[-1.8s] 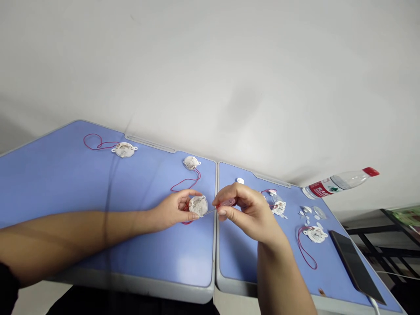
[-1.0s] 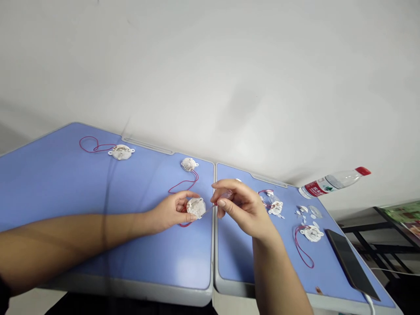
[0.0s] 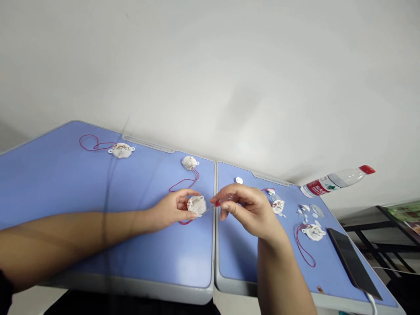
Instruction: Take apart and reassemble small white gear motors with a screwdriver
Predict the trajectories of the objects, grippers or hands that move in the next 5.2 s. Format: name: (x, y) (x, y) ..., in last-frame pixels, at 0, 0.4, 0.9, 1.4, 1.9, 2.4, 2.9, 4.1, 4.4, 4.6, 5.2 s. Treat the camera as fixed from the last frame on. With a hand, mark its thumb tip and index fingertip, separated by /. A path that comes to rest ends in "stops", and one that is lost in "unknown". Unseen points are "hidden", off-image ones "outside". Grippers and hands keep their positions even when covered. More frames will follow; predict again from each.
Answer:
small red-handled screwdriver: (216, 204) (216, 203) (217, 205) (262, 173) (246, 174) (246, 175) (246, 173) (213, 193) stops
right hand: (220, 202)/(217, 203) (215, 202)/(217, 202) (221, 207)/(216, 209) (267, 167)/(267, 169) (243, 173)/(241, 173) (244, 173)/(241, 174) (243, 173)/(241, 173) (221, 188)/(218, 188) (222, 186)/(219, 185) stops

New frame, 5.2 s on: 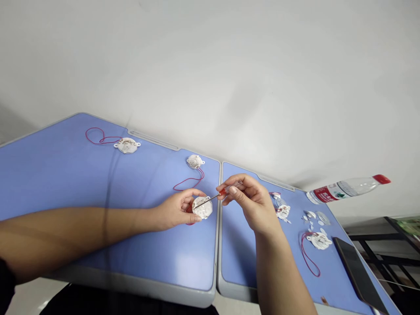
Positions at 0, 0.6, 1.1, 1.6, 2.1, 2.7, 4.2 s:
small red-handled screwdriver: (221, 192) (221, 192) (222, 197) (222, 199) (221, 201) (216, 206) (217, 204)
right hand: (230, 187)/(227, 186) (228, 186)/(227, 186) (231, 192)/(227, 191) (231, 196)/(226, 194) (228, 198)/(223, 196) (227, 208)/(215, 201) (223, 205)/(217, 203)

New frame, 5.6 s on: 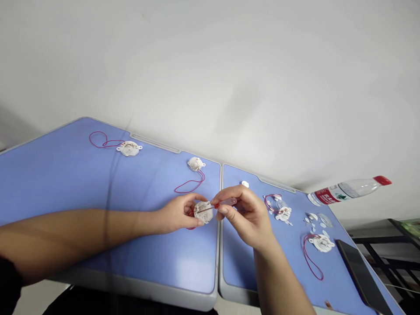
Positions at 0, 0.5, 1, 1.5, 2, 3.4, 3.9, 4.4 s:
right hand: (220, 207)/(219, 202) (219, 208)/(217, 206) (219, 204)/(220, 204) (225, 214)/(213, 210) (216, 208)/(218, 210) (215, 205)/(218, 206) unknown

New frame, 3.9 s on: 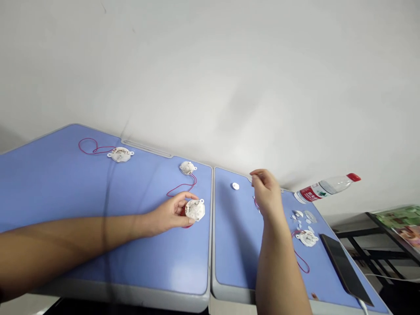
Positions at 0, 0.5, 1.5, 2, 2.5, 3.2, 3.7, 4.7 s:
white gear motor with red wire: (195, 210) (194, 210) (185, 187) (185, 185) (184, 188) (187, 190) (188, 188) (231, 202)
white gear with shaft: (236, 186) (235, 186) (196, 194) (191, 191) (191, 190) (192, 192) hidden hidden
left hand: (196, 225)/(197, 203) (199, 220)/(197, 202) (183, 182)/(194, 189) (184, 184)/(194, 182) (184, 185)/(193, 185) (190, 198)/(191, 185) (190, 202)/(190, 180) (238, 208)/(233, 196)

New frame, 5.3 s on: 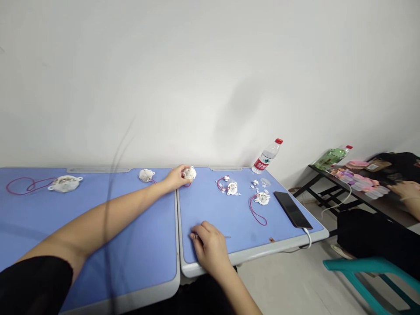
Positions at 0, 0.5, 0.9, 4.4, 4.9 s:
white gear motor with red wire: (232, 188) (232, 188) (232, 188) (233, 188) (234, 166)
left hand: (193, 183)/(191, 170) (185, 180)/(195, 169) (188, 186)/(190, 166) (229, 196)/(233, 182) (231, 175)/(230, 161)
right hand: (195, 234)/(192, 236) (196, 234)/(192, 236) (221, 254)/(215, 249) unknown

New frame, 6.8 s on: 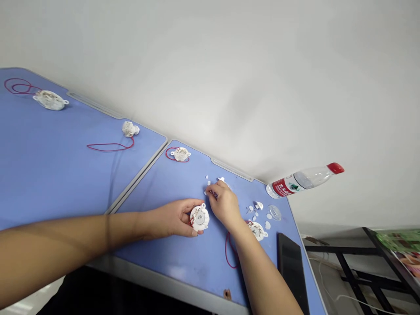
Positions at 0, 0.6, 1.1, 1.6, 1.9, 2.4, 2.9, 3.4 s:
tiny white gear: (206, 192) (205, 213) stops
left hand: (200, 239)/(208, 210) (201, 228)/(203, 198) (203, 230)/(207, 208) (204, 229)/(207, 210) (204, 229)/(207, 212) (204, 229)/(209, 209) (202, 230)/(208, 205) (202, 231)/(208, 201)
right hand: (211, 194)/(204, 194) (209, 211)/(206, 218) (204, 210)/(205, 216) (203, 209)/(207, 215) (204, 210)/(207, 215) (205, 211)/(207, 216) (210, 216)/(205, 222) (208, 219)/(204, 220)

